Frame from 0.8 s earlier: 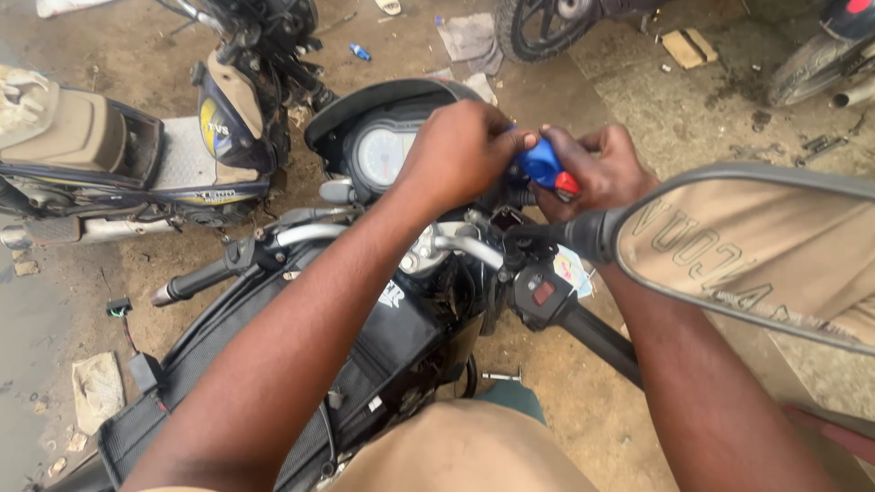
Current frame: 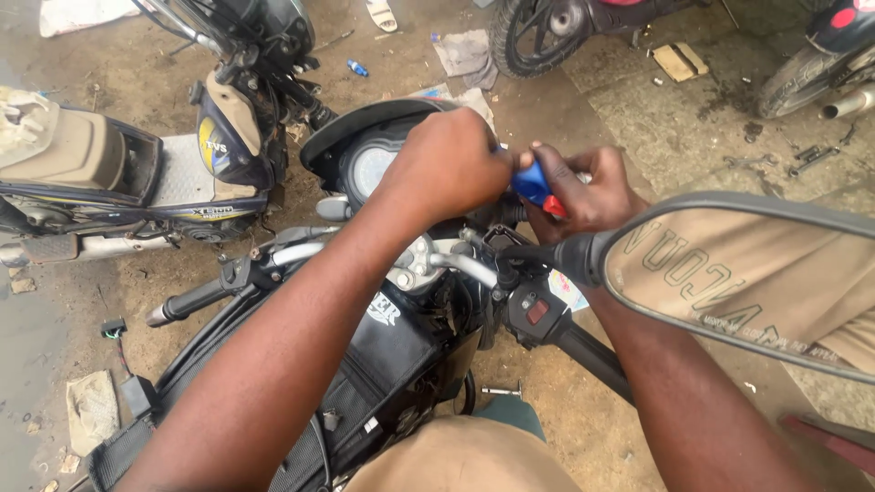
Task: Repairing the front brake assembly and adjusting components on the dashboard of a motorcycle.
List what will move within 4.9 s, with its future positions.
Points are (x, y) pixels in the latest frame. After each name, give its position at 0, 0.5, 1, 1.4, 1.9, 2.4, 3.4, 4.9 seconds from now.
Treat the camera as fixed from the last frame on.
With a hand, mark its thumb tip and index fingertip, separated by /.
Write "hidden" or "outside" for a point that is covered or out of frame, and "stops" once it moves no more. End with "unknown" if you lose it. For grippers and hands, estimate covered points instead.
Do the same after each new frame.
small bottle with blue cap: (533, 183) (524, 197) (188, 357) (180, 423) (200, 436) stops
red-handled screwdriver: (554, 206) (583, 212) (575, 209) (581, 212) (575, 215) (577, 217) (559, 226) (584, 253)
grey metal brake reservoir cover: hidden hidden (521, 206) (524, 207) (522, 210) (525, 210) (511, 217) (527, 251)
left hand: (522, 164)/(485, 162) (477, 191)/(517, 150) (189, 365)/(169, 338) (177, 446)/(155, 404) (165, 409)/(168, 357) (247, 474)/(277, 417) (305, 408)/(280, 374) (517, 260)/(521, 226)
right hand: (528, 201)/(541, 141) (524, 237)/(530, 151) (527, 216)/(520, 183) (534, 223)/(524, 189) (530, 220)/(524, 192) (536, 228)/(527, 199) (519, 237)/(510, 202) (552, 272)/(543, 236)

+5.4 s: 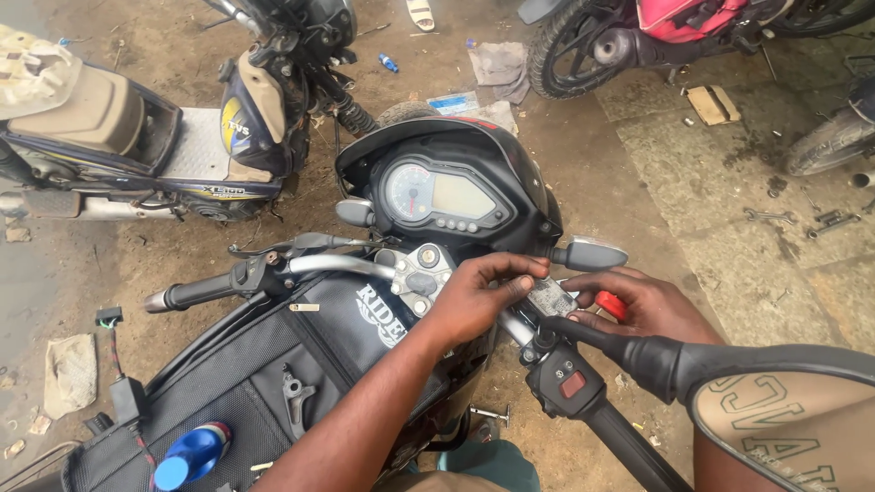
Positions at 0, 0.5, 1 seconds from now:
left hand: (532, 282)/(544, 270) (535, 282)/(541, 263) (502, 239)/(514, 234)

